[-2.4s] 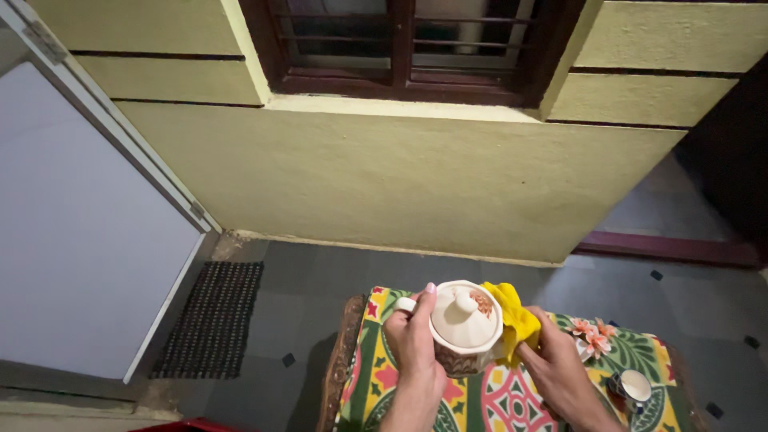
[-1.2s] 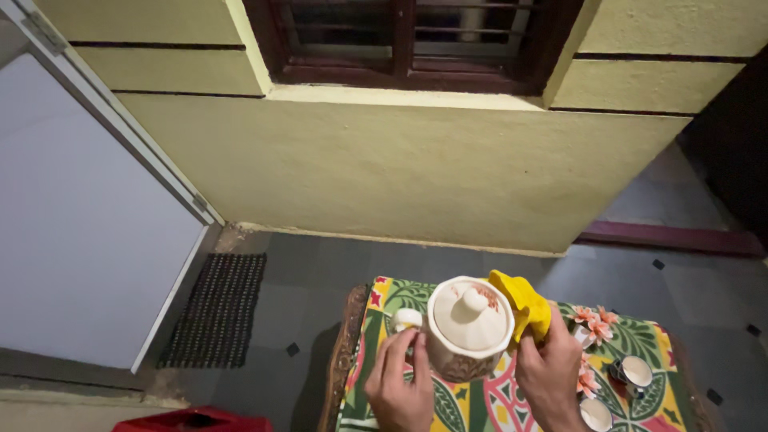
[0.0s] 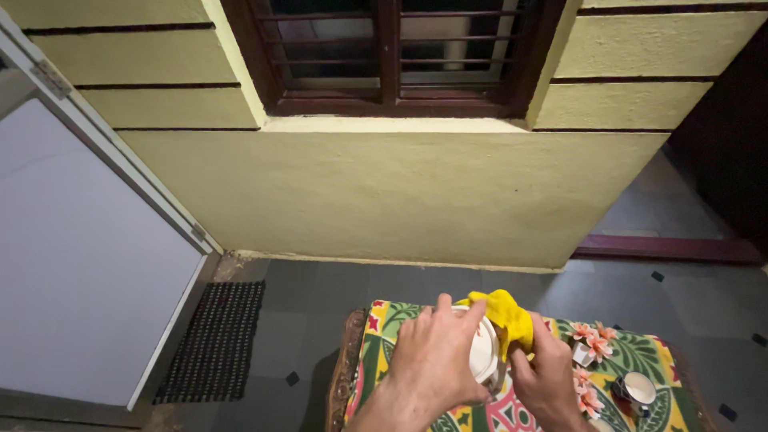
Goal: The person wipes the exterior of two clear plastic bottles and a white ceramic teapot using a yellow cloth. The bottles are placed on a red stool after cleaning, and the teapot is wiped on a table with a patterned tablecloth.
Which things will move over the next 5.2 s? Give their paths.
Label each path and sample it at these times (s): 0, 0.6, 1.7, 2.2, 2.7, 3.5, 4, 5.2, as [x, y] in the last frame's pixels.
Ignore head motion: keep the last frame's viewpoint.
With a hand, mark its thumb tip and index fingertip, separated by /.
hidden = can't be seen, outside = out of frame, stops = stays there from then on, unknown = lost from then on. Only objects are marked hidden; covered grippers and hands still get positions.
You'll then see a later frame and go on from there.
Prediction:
white ceramic teapot with brown pattern: [478, 354] [471, 344] [477, 358] [473, 352] [476, 355] [476, 364] [455, 322] [443, 329]
yellow cloth: [508, 320] [503, 304] [486, 318] [521, 325] [487, 327] [498, 316] [485, 293] [462, 282]
left hand: [481, 396]/[476, 308] [474, 354]/[450, 293] [487, 366]/[465, 308] [477, 353]/[453, 297] [486, 372]/[472, 322] [478, 355]/[466, 308] [448, 308]/[430, 285] [429, 312]/[414, 288]
right hand: [516, 341]/[513, 320] [516, 338]/[505, 307] [484, 324]/[483, 308] [537, 321]/[528, 305] [497, 343]/[495, 334] [520, 351]/[511, 339] [500, 310]/[483, 292] [471, 300]/[456, 287]

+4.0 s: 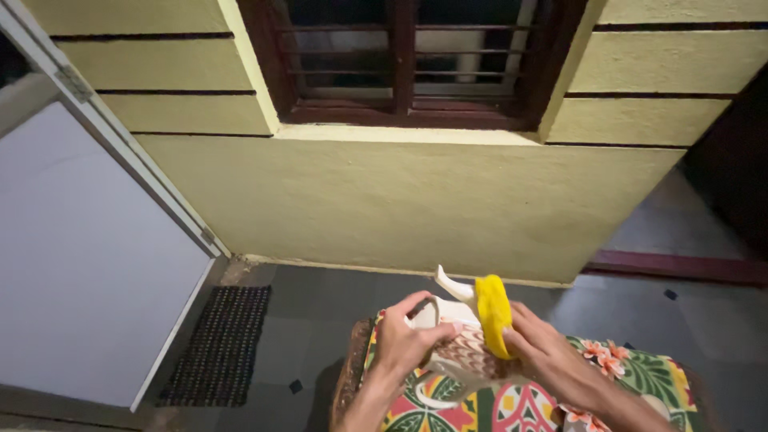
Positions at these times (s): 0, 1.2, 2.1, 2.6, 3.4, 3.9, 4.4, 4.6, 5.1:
white ceramic teapot with brown pattern: [462, 342] [450, 349] [440, 336] [450, 334] [471, 329] [472, 340] [494, 365] [502, 359] [500, 339]
yellow cloth: [493, 313] [470, 301] [455, 321] [474, 320] [520, 320] [530, 345] [547, 377] [551, 362] [566, 374]
left hand: [455, 329]/[437, 303] [436, 332]/[421, 305] [411, 314]/[406, 303] [433, 317]/[419, 304] [440, 313]/[424, 307] [450, 324]/[431, 304] [483, 398]/[489, 308] [486, 373]/[486, 277] [464, 289]/[439, 275]
right hand: [508, 332]/[490, 311] [479, 321]/[463, 305] [443, 364]/[430, 321] [464, 315]/[462, 287] [524, 296]/[512, 283] [536, 311]/[517, 310] [529, 339]/[502, 342] [534, 340]/[509, 337] [537, 337]/[516, 327]

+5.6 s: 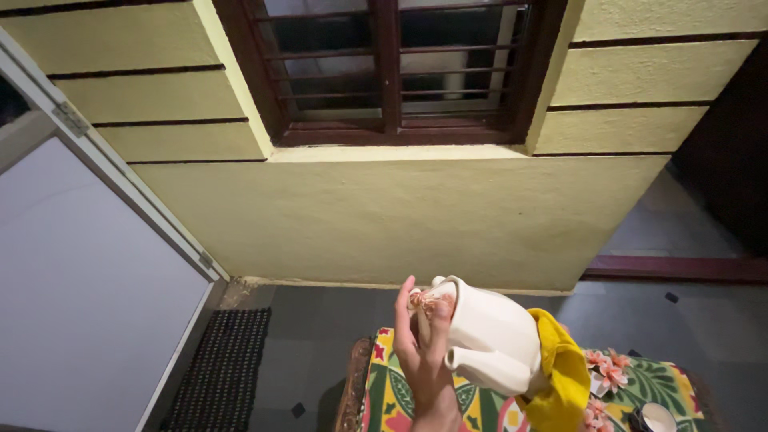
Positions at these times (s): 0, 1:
white ceramic teapot with brown pattern: [490, 338] [480, 325]

